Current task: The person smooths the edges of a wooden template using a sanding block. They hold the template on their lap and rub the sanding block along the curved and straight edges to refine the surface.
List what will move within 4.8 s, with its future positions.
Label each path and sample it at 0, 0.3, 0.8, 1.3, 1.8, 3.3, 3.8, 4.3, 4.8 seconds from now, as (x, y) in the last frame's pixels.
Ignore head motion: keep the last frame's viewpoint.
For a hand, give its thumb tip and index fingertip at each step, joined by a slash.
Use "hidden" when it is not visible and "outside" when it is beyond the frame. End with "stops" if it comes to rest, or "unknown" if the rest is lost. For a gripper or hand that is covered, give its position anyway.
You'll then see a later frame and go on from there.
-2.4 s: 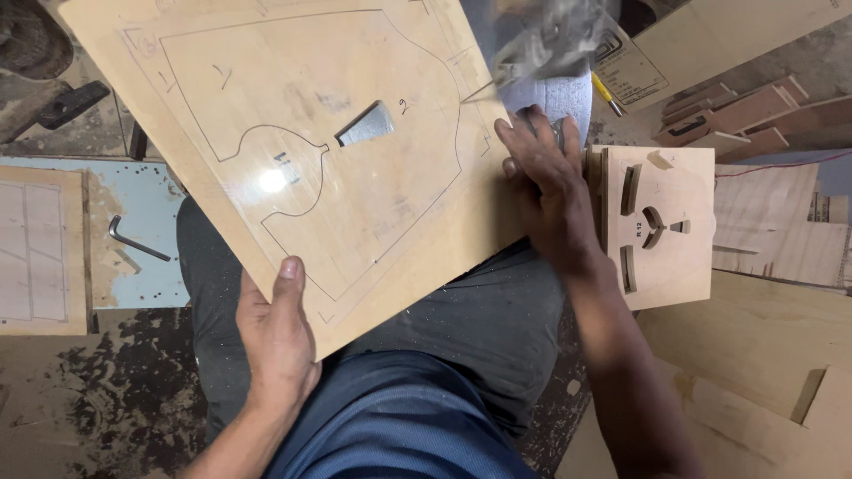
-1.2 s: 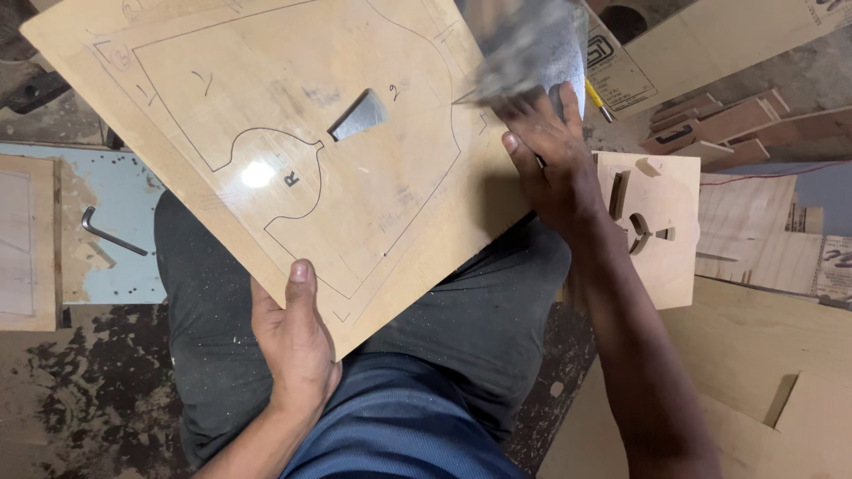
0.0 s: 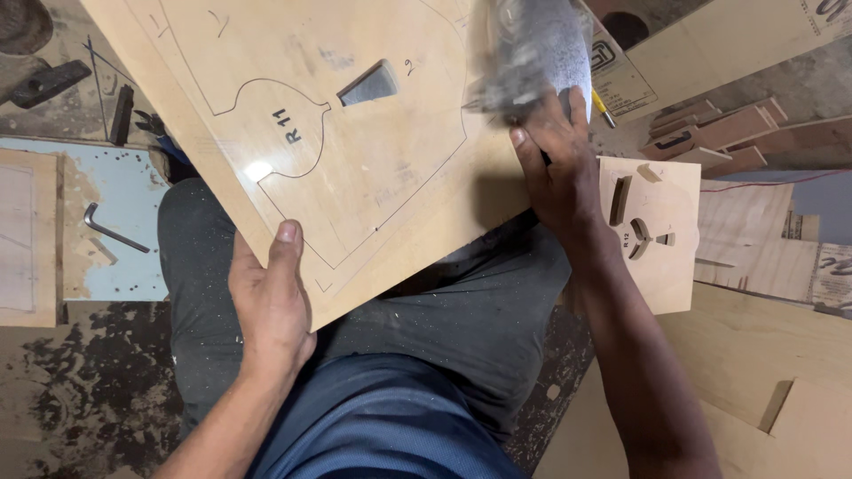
plywood template board marked R11: (326, 126) (327, 105) (337, 99) (338, 93) (343, 56) (309, 165) (311, 159) (308, 151) (306, 144)
left hand: (288, 226)/(281, 201) (274, 207)/(272, 182) (255, 171)/(258, 144) (251, 149)/(254, 124) (244, 102)/(255, 85) (154, 132)/(136, 95) (154, 130)/(127, 95) (152, 121)/(124, 102) (151, 115)/(115, 97)
right hand: (521, 132)/(512, 120) (519, 132)/(515, 130) (512, 146)/(514, 143) (515, 144)/(513, 146) (512, 143)/(514, 128) (479, 113)/(479, 83) (485, 106)/(485, 83) (487, 99)/(517, 43) (491, 94)/(502, 44)

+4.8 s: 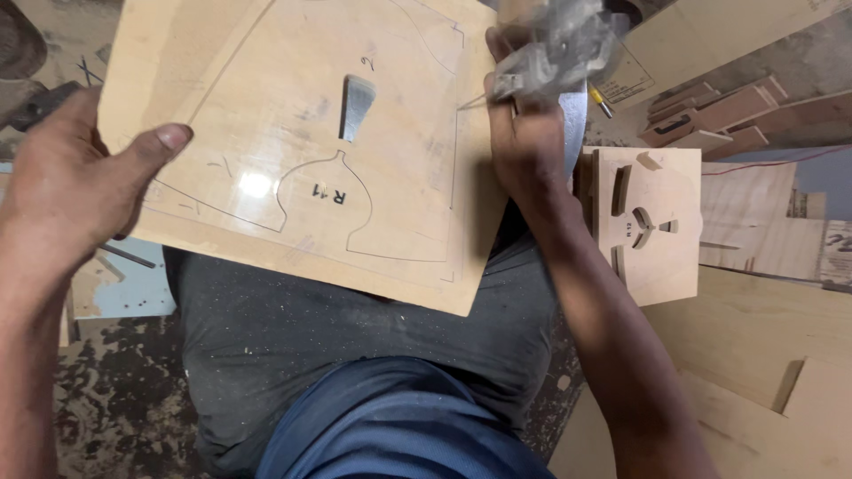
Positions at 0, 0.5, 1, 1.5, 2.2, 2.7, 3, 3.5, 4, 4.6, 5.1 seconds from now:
plywood template board marked R11: (324, 153) (327, 146) (329, 139) (325, 130) (333, 117) (329, 116) (332, 111) (329, 108) (326, 101) (324, 94) (319, 90)
left hand: (174, 135)/(137, 120) (175, 126)/(149, 106) (176, 121)/(146, 102) (171, 107)/(147, 86) (180, 101)/(155, 83) (180, 95)/(142, 82) (177, 89)/(145, 82) (174, 82)/(144, 76) (169, 69)/(152, 60) (161, 59)/(145, 53) (162, 66)/(142, 48)
right hand: (500, 91)/(509, 42) (498, 92)/(494, 76) (493, 70)/(526, 9) (496, 68)/(519, 17) (496, 42)/outside (506, 112)/(519, 66) (508, 99)/(523, 54) (514, 93)/(509, 73) (508, 102)/(534, 51) (516, 76)/(516, 43) (506, 74)/(510, 46)

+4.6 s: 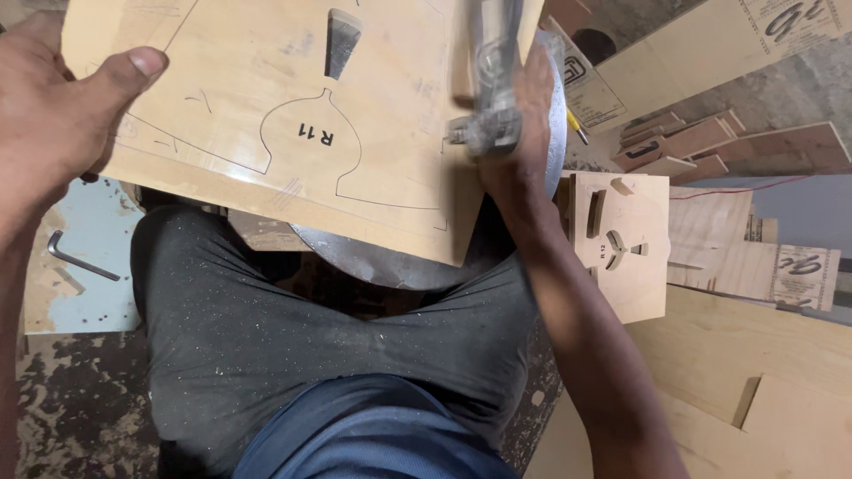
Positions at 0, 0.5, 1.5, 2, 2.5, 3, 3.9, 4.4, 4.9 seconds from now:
plywood template board marked R11: (313, 100) (307, 96) (291, 97) (292, 128) (358, 140) (377, 139) (694, 232) (373, 24) (414, 26)
shaped plywood cutout with a wedge-shaped hole: hidden hidden hidden (274, 84) (274, 84) outside (10, 221) stops
left hand: (147, 59)/(130, 52) (147, 66)/(127, 47) (124, 109)/(115, 70) (69, 107)/(86, 71) (38, 90)/(87, 54) outside (638, 336)/(653, 295) (430, 190)/(403, 78) (449, 169)/(426, 51)
right hand: (502, 90)/(502, 58) (492, 88)/(497, 61) (468, 84)/(498, 19) (453, 182)/(469, 138) (364, 229)/(300, 201) (331, 205)/(294, 180) (523, 265)/(522, 254) (522, 141)/(547, 104) (512, 144)/(515, 128)

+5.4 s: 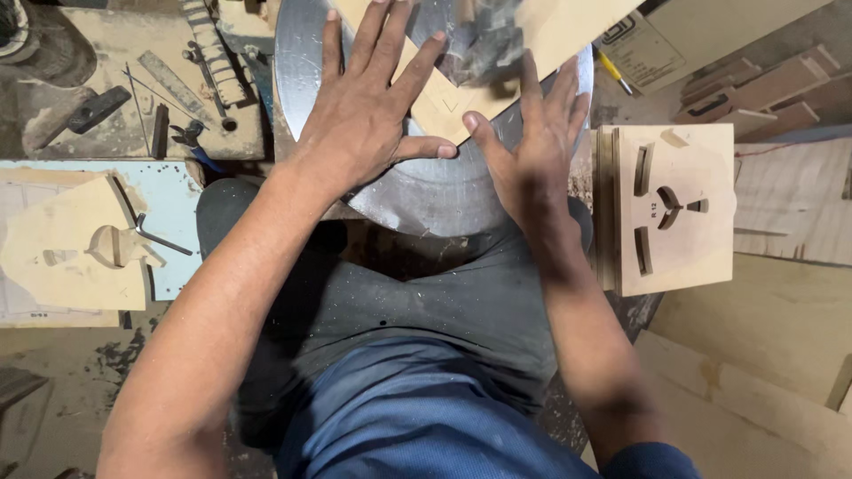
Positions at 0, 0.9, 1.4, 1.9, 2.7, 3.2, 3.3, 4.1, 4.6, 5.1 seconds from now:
plywood template board marked R11: (446, 73) (436, 78) (433, 80) (429, 91) (426, 85) (376, 89) (320, 56) (377, 216) (384, 217) (385, 214)
left hand: (458, 161)/(440, 35) (445, 162)/(431, 23) (449, 161)/(426, 23) (419, 132)/(413, 62) (413, 129)/(405, 64) (383, 61)/(343, 46) unknown
right hand: (465, 118)/(526, 51) (463, 114)/(525, 51) (447, 130)/(500, 58) (469, 127)/(494, 67) (465, 113)/(480, 74) (462, 118)/(474, 84) (466, 117)/(478, 63) (494, 79)/(484, 56) (479, 59)/(464, 35) (495, 47)/(485, 30)

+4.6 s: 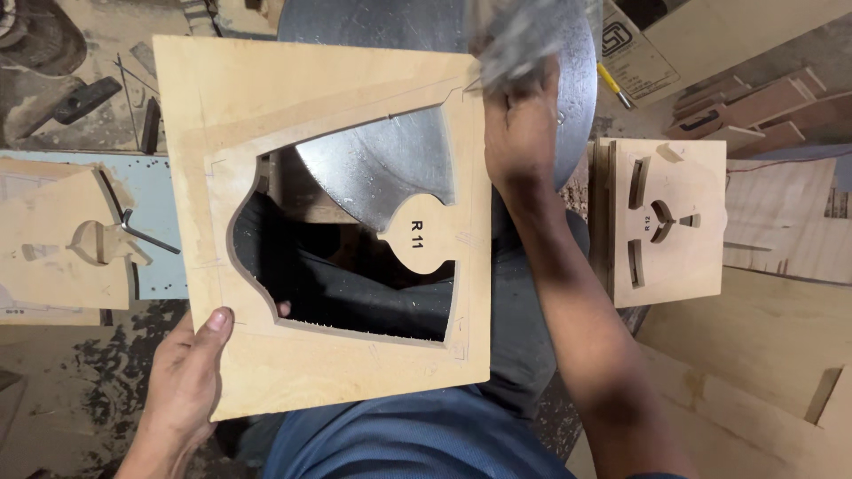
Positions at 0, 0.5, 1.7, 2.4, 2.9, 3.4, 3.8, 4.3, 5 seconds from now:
plywood template board marked R11: (386, 233) (388, 230) (394, 54) (421, 41) (412, 123) (411, 117) stops
left hand: (226, 310)/(254, 296) (225, 304)/(252, 292) (368, 18)/outside (422, 71)/outside (434, 214)/(387, 115) (395, 237)/(392, 106) (391, 232)/(395, 103) (389, 230)/(397, 98) (384, 224)/(398, 93)
right hand: (489, 76)/(475, 51) (506, 65)/(497, 47) (485, 172)/(479, 127) (525, 162)/(522, 149) (465, 161)/(500, 114) (470, 129)/(515, 57) (472, 127)/(519, 54) (475, 125)/(524, 60) (478, 125)/(523, 60)

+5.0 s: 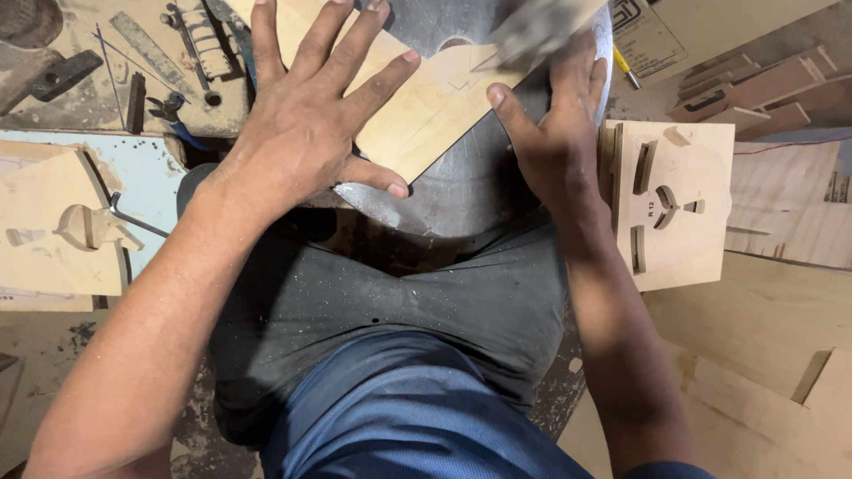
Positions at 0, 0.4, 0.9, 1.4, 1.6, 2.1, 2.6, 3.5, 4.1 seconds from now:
plywood template board marked R11: (419, 90) (417, 95) (396, 88) (353, 65) (344, 62) (342, 65) (281, 127) (340, 206) (340, 215)
left hand: (397, 201)/(412, 60) (399, 200)/(413, 58) (387, 196)/(402, 89) (423, 207)/(411, 117) (424, 205)/(410, 111) (428, 203)/(409, 115) outside (186, 180)/(173, 157) (182, 195)/(136, 162)
right hand: (494, 96)/(544, 26) (497, 98)/(548, 39) (483, 116)/(510, 53) (494, 101)/(496, 62) (492, 91)/(498, 78) (496, 89)/(498, 44) (505, 83)/(496, 44) (496, 49)/outside (522, 83)/(523, 68)

